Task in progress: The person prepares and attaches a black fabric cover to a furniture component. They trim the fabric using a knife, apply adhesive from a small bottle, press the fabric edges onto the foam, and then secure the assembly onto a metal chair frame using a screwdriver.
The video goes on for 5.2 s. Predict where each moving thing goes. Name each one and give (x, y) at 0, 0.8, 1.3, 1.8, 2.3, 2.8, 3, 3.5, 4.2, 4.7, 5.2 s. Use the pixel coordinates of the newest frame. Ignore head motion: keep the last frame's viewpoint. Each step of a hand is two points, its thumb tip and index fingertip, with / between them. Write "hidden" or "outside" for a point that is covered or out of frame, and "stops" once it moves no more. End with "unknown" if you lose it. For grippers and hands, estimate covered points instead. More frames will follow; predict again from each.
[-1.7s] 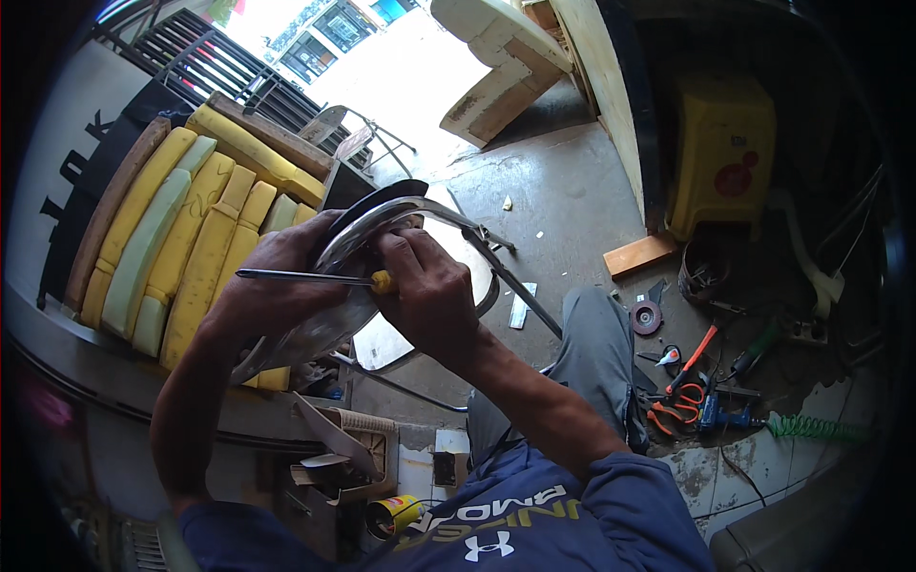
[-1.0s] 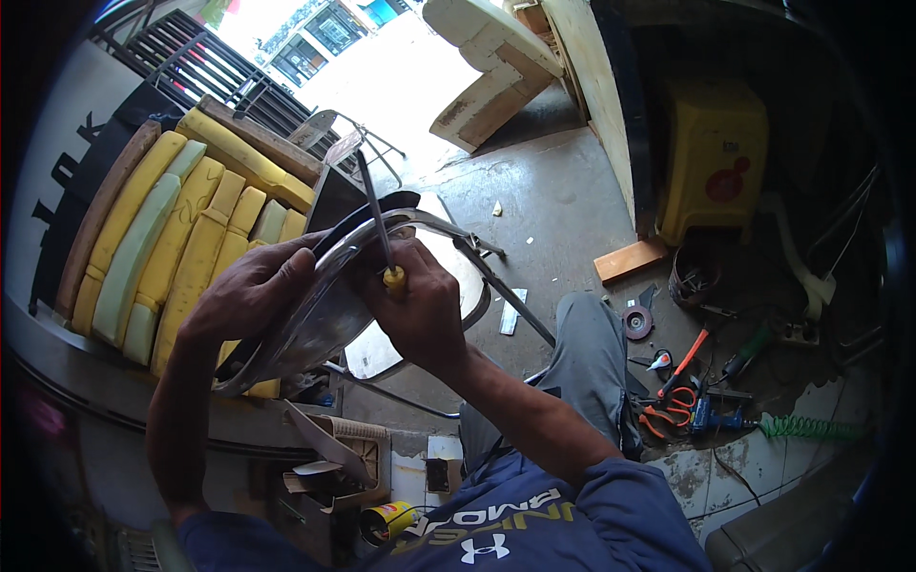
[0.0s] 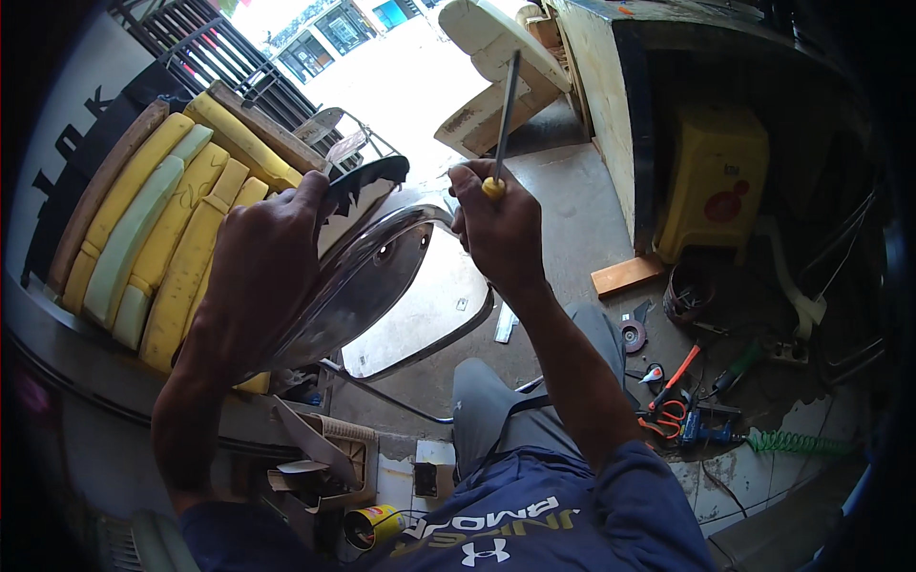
chrome folding chair: (389, 293) (407, 290) (411, 285) (411, 287) (406, 287) (403, 293) (412, 290) stops
black fabric-covered backrest pad: (336, 203) (358, 219) (360, 217) hidden hidden hidden hidden (334, 216) (343, 225) (365, 210) hidden
yellow-handled screwdriver: (495, 182) (433, 176) (427, 175) (403, 160) (394, 166) (395, 175) (429, 167) (432, 165) (441, 174) (432, 173) (427, 171)
left hand: (327, 209)/(324, 198) (362, 306)/(357, 257) (358, 304)/(362, 247) (359, 295)/(351, 238) (351, 299)/(351, 248) (358, 310)/(344, 240) (360, 309)/(346, 242) (304, 234)/(319, 228) (331, 259)/(345, 229) (357, 307)/(361, 241) (352, 299)/(360, 243)
right hand: (461, 174)/(458, 183) (407, 176)/(413, 185) (398, 177)/(404, 185) (372, 186)/(387, 182) (366, 191)/(384, 195) (376, 197)/(391, 205) (403, 191)/(400, 205) (401, 183)/(400, 192) (407, 184)/(404, 200) (399, 192)/(398, 201) (395, 191)/(393, 196)

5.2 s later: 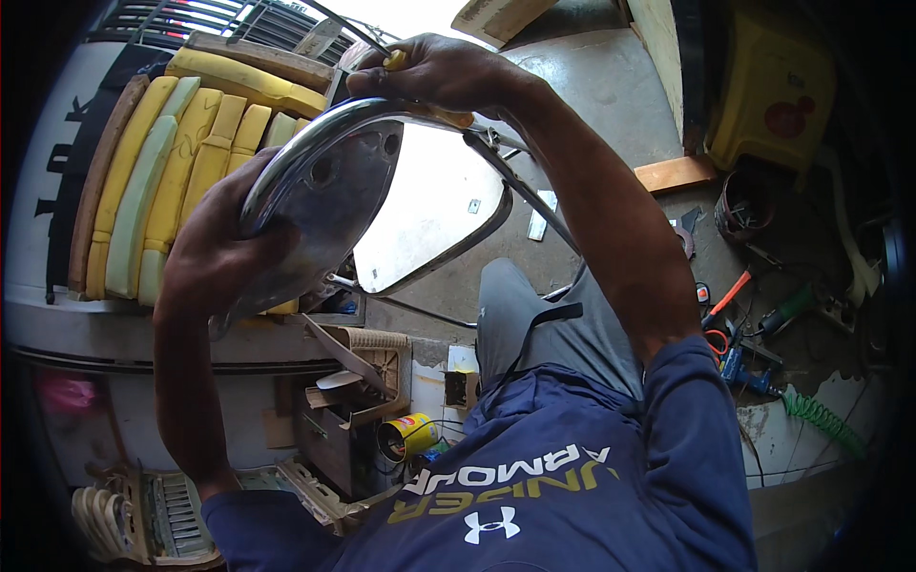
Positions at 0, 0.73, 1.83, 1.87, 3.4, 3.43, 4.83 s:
chrome folding chair: (384, 203) (383, 203) (367, 216) (366, 216) (361, 212) (361, 212) (429, 164)
yellow-handled screwdriver: (392, 59) (394, 60) (419, 181) (414, 181) (236, 281) (233, 285) (668, 329)
left hand: (295, 233)/(308, 161) (288, 237)/(305, 169) (292, 244)/(312, 173) (293, 244)/(312, 173) (305, 237)/(325, 170) (305, 236)/(325, 170) (271, 217)/(274, 171)
right hand: (351, 90)/(359, 95) (351, 83)/(361, 92) (364, 185)/(361, 158) (363, 184)/(358, 157) (546, 185)/(561, 183) (545, 186)/(560, 185) (667, 331)/(667, 327)

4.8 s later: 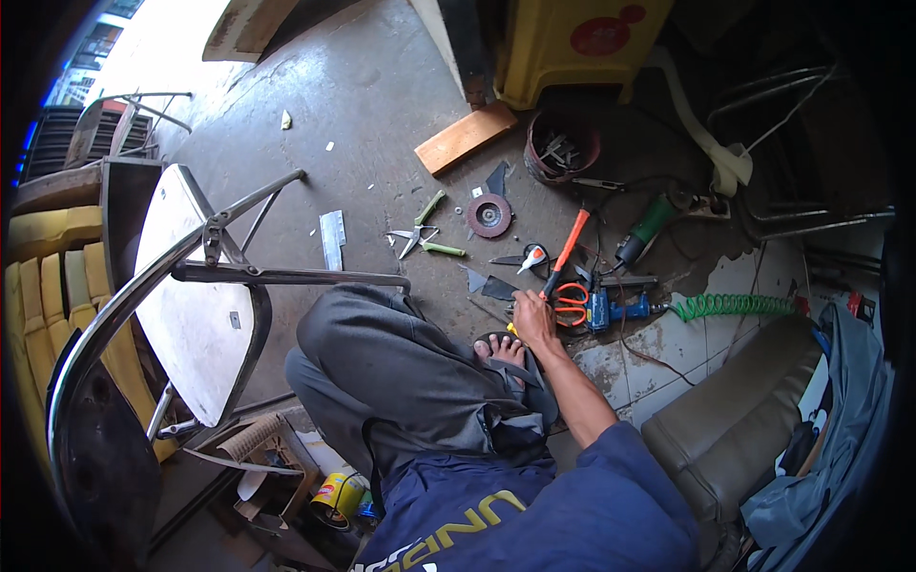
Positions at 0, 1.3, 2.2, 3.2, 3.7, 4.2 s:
chrome folding chair: (172, 307) (116, 469) (120, 483) (125, 469) (136, 413) (157, 317)
black fabric-covered backrest pad: (57, 369) (60, 426) (62, 435) (51, 421) (38, 381) hidden
yellow-handled screwdriver: (511, 327) (522, 363) (522, 363) (522, 363) (522, 363) (521, 332)
small metal knife: hidden (127, 466) (117, 447) hidden hidden hidden
left hand: (97, 481)/(69, 421) (126, 518)/(75, 437) (126, 504)/(83, 436) (114, 508)/(83, 434) (107, 516)/(69, 434) unknown
right hand: (515, 302)/(513, 296) (158, 477)/(114, 439) (118, 442)/(103, 417) (407, 238)/(417, 224) (493, 320)/(493, 302) (512, 321)/(511, 311)

